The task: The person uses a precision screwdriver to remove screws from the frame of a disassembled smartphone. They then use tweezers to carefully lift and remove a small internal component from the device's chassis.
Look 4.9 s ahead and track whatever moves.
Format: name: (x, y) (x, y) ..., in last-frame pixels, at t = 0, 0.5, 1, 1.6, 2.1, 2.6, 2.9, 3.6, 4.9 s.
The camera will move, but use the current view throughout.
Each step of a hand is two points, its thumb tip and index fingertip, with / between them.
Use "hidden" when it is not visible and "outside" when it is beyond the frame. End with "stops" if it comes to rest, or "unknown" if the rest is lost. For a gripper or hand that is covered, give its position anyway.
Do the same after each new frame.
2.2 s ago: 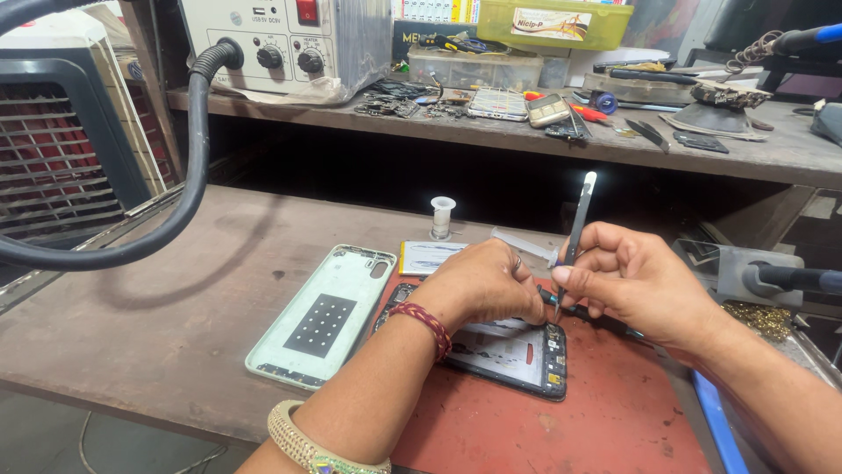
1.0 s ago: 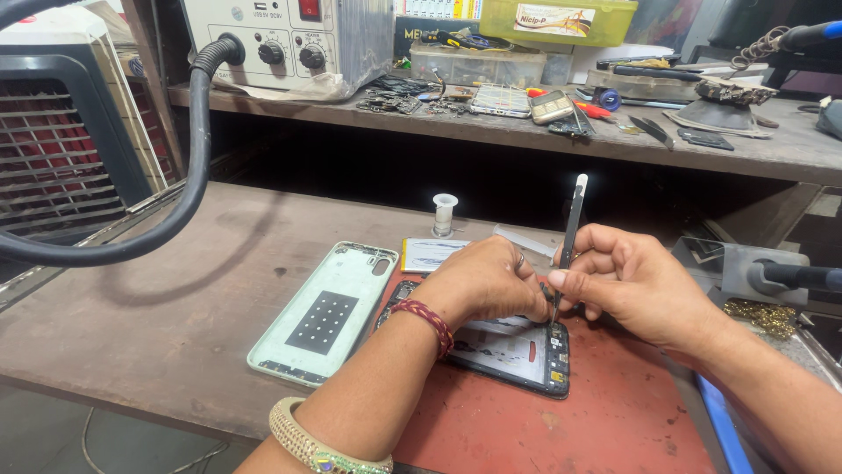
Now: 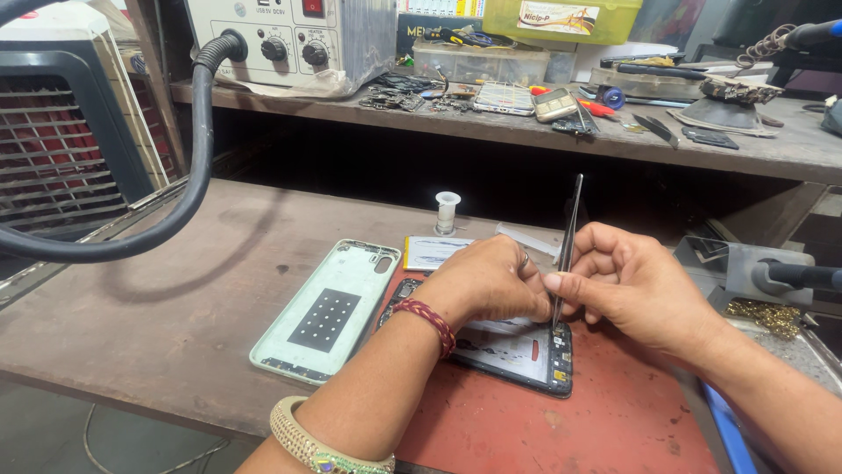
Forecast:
black metal tweezers: (567, 250) (567, 249) (575, 247) (583, 244) stops
left hand: (546, 311)/(519, 307) (546, 325)/(532, 318) (547, 314)/(526, 306) (544, 317)/(531, 304) (551, 316)/(525, 308) (550, 314)/(536, 307) (546, 312)/(523, 311) (552, 318)/(537, 306) (535, 312)/(535, 301)

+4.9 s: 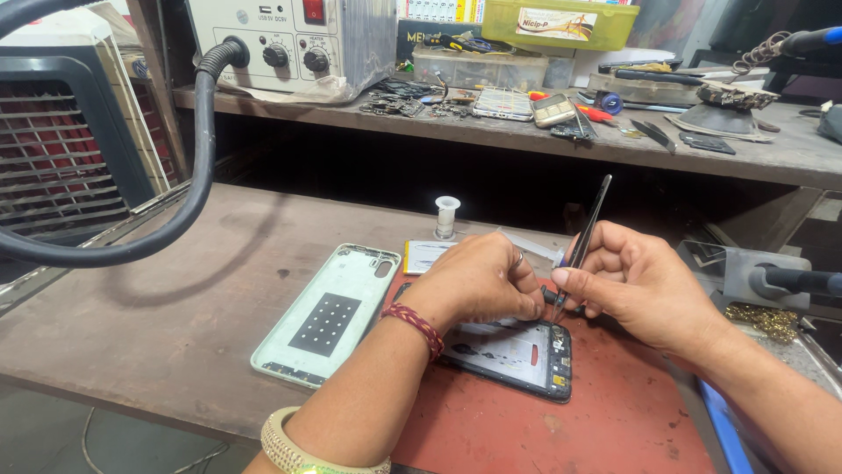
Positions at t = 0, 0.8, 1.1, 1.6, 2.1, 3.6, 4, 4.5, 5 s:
left hand: (532, 315)/(532, 304) (535, 308)/(528, 304) (534, 312)/(531, 303) (534, 317)/(535, 310) (535, 322)/(540, 310) (549, 321)/(534, 311) stops

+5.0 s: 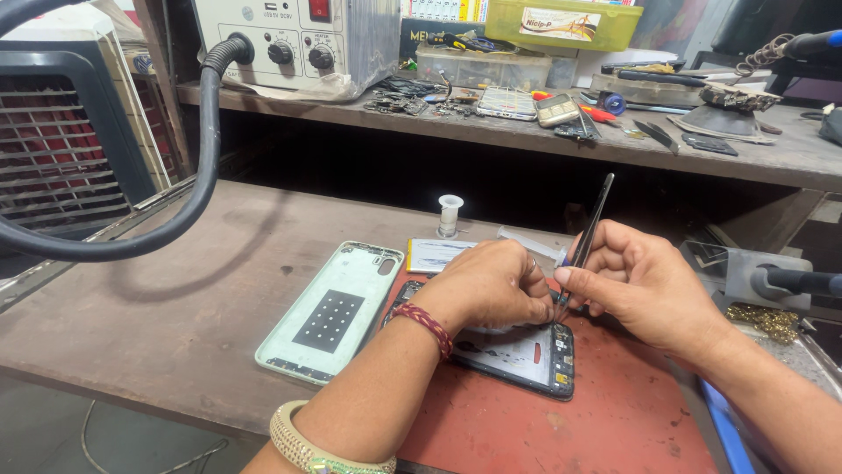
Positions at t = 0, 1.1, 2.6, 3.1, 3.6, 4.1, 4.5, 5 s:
left hand: (555, 319)/(538, 313) (529, 288)/(525, 285) (538, 319)/(542, 309) (542, 317)/(540, 308) (544, 317)/(542, 308) (544, 316)/(538, 309) (538, 318)/(537, 309) (537, 318)/(536, 309)

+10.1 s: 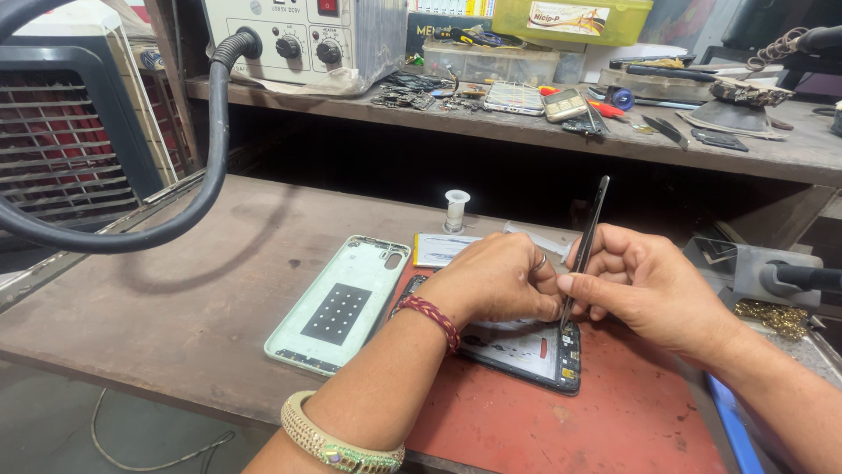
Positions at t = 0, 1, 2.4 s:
black metal tweezers: (584, 249) (584, 242) (547, 290)
left hand: (555, 315)/(543, 308) (551, 317)/(544, 306) (471, 273)/(485, 260)
right hand: (566, 281)/(565, 274) (567, 278)/(569, 274) (555, 303)/(552, 280)

